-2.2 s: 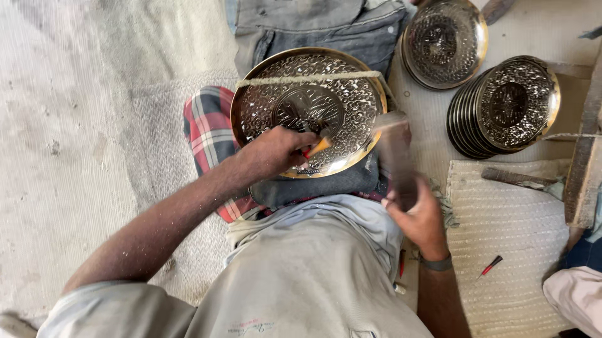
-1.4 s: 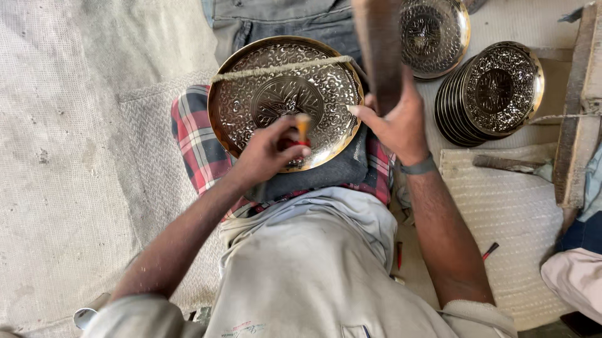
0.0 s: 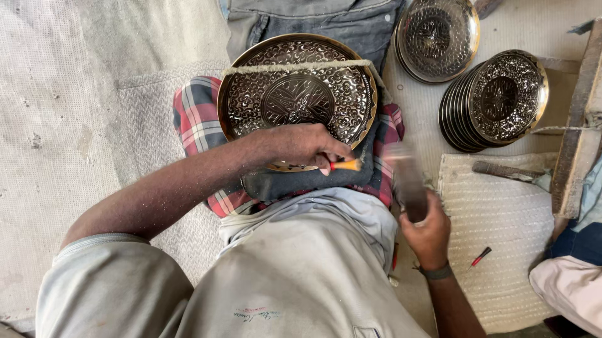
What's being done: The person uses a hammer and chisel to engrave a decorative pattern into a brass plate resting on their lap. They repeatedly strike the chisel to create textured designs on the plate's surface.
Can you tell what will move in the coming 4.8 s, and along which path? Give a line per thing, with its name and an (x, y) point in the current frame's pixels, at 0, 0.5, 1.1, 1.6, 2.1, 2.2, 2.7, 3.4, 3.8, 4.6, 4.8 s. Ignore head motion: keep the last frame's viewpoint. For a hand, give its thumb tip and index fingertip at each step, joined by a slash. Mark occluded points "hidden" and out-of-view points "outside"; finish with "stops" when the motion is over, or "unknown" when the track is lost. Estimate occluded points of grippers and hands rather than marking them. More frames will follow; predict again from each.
orange and red chisel: (342, 165) (339, 159) (331, 148) (332, 172) (328, 177) (326, 178) (325, 175) (321, 162) (318, 153) (292, 134) (326, 129)
wooden bar mallet: (409, 188) (395, 179) (397, 170) (403, 198) (384, 204) (398, 204) (378, 199) (383, 184) (414, 165) (380, 53) (404, 57)
left hand: (331, 173)/(356, 161) (327, 172)/(350, 150) (322, 165)/(337, 142) (317, 178)/(344, 169) (314, 181)/(338, 176) (312, 181)/(341, 177) (311, 179)/(338, 173) (306, 171)/(331, 155) (302, 167)/(325, 149) (297, 152)/(291, 128) (324, 150)/(331, 122)
right hand: (399, 214)/(418, 193) (399, 202)/(414, 182) (404, 194)/(414, 164) (392, 212)/(409, 196) (390, 215)/(408, 203) (385, 217)/(403, 202) (386, 216)/(406, 198) (386, 214)/(402, 186) (388, 202)/(400, 176) (362, 94)/(381, 57) (371, 104)/(397, 65)

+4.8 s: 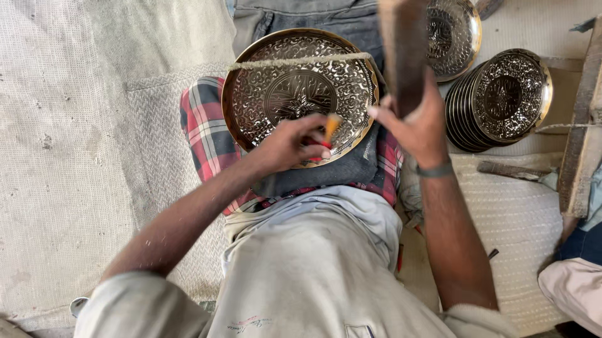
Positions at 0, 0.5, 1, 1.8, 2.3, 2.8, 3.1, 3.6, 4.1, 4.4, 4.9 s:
orange and red chisel: (329, 133) (349, 163) (346, 173) (343, 168) (338, 157) (335, 146) (334, 176) (328, 182) (327, 179) (327, 176) (324, 165)
wooden bar mallet: (406, 61) (437, 192) (419, 203) (430, 188) (393, 175) (404, 169) (437, 196) (380, 205) (410, 211) (379, 202) (412, 188)
left hand: (328, 154)/(334, 126) (335, 174)/(363, 157) (332, 179)/(360, 172) (330, 175)/(357, 164) (324, 171)/(346, 149) (320, 165)/(338, 143) (323, 180)/(349, 174) (315, 185)/(340, 185) (311, 182)/(337, 179) (312, 182)/(337, 176) (309, 173)/(334, 161)
right hand: (374, 109)/(399, 70) (411, 206)/(429, 187) (404, 220)/(427, 205) (399, 212)/(422, 189) (402, 200)/(416, 174) (404, 203)/(416, 173) (401, 211)/(423, 195) (392, 223)/(409, 204) (389, 221)/(409, 203) (389, 222)/(407, 200) (391, 218)/(404, 193)

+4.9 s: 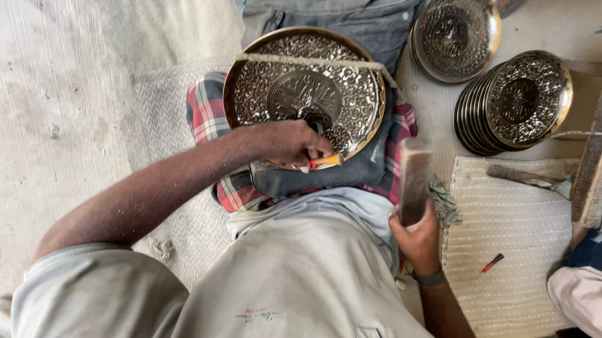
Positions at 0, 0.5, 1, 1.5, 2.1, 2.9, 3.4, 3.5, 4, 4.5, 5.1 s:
orange and red chisel: (325, 161) (322, 153) (313, 128) (327, 129) (326, 133) (323, 135) (323, 135) (321, 135) (319, 138) stops
wooden bar mallet: (414, 186) (387, 182) (397, 172) (414, 139) (410, 147) (404, 153) (396, 144) (398, 141) (382, 151) (387, 163) (387, 156)
left hand: (309, 169)/(335, 156) (304, 166)/(329, 149) (312, 146)/(318, 124) (326, 150)/(327, 118) (324, 152)/(324, 125) (321, 153)/(326, 124) (318, 153)/(326, 126) (315, 152)/(326, 124) (314, 155)/(322, 131) (309, 156)/(321, 130) (309, 159)/(320, 132)
right hand: (391, 217)/(405, 191) (391, 206)/(406, 177) (390, 201)/(404, 176) (414, 161)/(431, 123) (416, 162)/(424, 120) (410, 171)/(417, 138) (404, 173)/(413, 143) (402, 172)/(411, 145) (396, 180)/(406, 146) (392, 183)/(402, 152) (390, 187)/(402, 159)

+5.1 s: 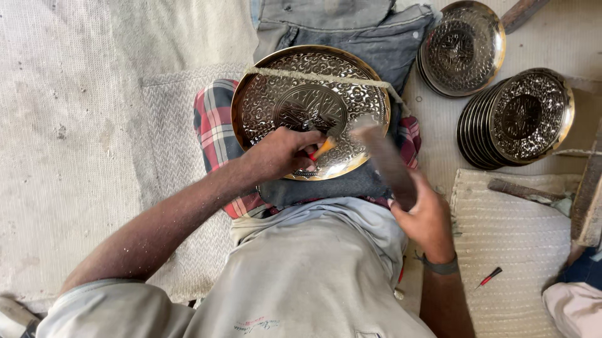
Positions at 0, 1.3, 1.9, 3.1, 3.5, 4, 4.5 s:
orange and red chisel: (321, 150) (314, 153) (312, 154) (288, 124) (360, 154) (370, 171) (366, 185)
wooden bar mallet: (391, 169) (381, 176) (400, 175) (404, 76) (435, 100) (501, 211) (428, 215)
left hand: (313, 170)/(325, 143) (309, 168)/(321, 144) (304, 168)/(317, 148) (296, 144)/(288, 117) (351, 175)/(365, 145) (355, 183)/(385, 165) (353, 191)/(382, 184)
right hand: (393, 200)/(406, 174) (387, 208)/(399, 179) (383, 206)/(399, 184) (367, 119)/(395, 90) (391, 145)/(418, 113) (436, 218)/(458, 215) (426, 229)/(455, 215)

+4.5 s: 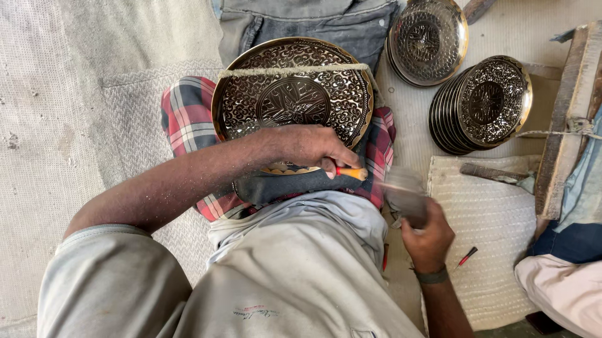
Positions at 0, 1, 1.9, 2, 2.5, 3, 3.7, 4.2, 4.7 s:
orange and red chisel: (349, 172) (340, 149) (338, 168) (337, 170) (334, 178) (330, 175) (325, 159) (318, 148) (330, 137)
wooden bar mallet: (407, 199) (405, 161) (400, 189) (398, 201) (406, 203) (379, 200) (414, 173) (375, 166) (383, 53)
left hand: (337, 178)/(364, 170) (330, 168)/(346, 139) (323, 174)/(349, 162) (320, 175)/(347, 165) (318, 182)/(343, 175) (314, 182)/(342, 175) (310, 172)/(334, 150) (308, 165)/(322, 141) (323, 157)/(332, 137)
right hand: (406, 213)/(431, 197) (413, 187)/(422, 161) (392, 209)/(412, 189) (392, 210)/(413, 195) (388, 218)/(409, 202) (385, 219)/(406, 200) (391, 208)/(404, 180) (384, 193)/(398, 163) (372, 109)/(396, 69)

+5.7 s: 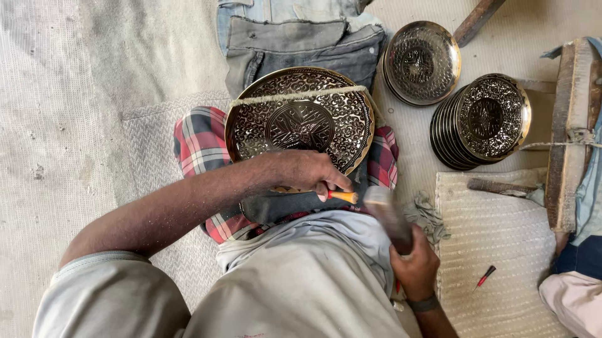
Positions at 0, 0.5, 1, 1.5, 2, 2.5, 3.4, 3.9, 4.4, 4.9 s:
orange and red chisel: (340, 195) (337, 193) (332, 185) (328, 174) (319, 168) (225, 109) (350, 169) (349, 189) (346, 181) (341, 173)
wooden bar mallet: (393, 223) (404, 222) (404, 203) (381, 191) (402, 173) (382, 116) (410, 197) (400, 209) (427, 200) (411, 187)
left hand: (326, 202)/(355, 193) (322, 199)/(348, 190) (318, 197)/(343, 179) (317, 188)/(336, 166) (311, 186)/(322, 158) (228, 127)/(217, 109) (338, 185)/(356, 162) (336, 196)/(364, 184) (334, 190)/(359, 177) (329, 189)/(350, 165)
right hand: (393, 243)/(409, 227) (389, 242)/(407, 225) (393, 236)/(407, 211) (393, 214)/(404, 187) (397, 207)/(405, 177) (355, 148)/(375, 123) (405, 221)/(431, 197) (405, 227)/(421, 209) (402, 223)/(423, 204) (402, 217)/(415, 193)

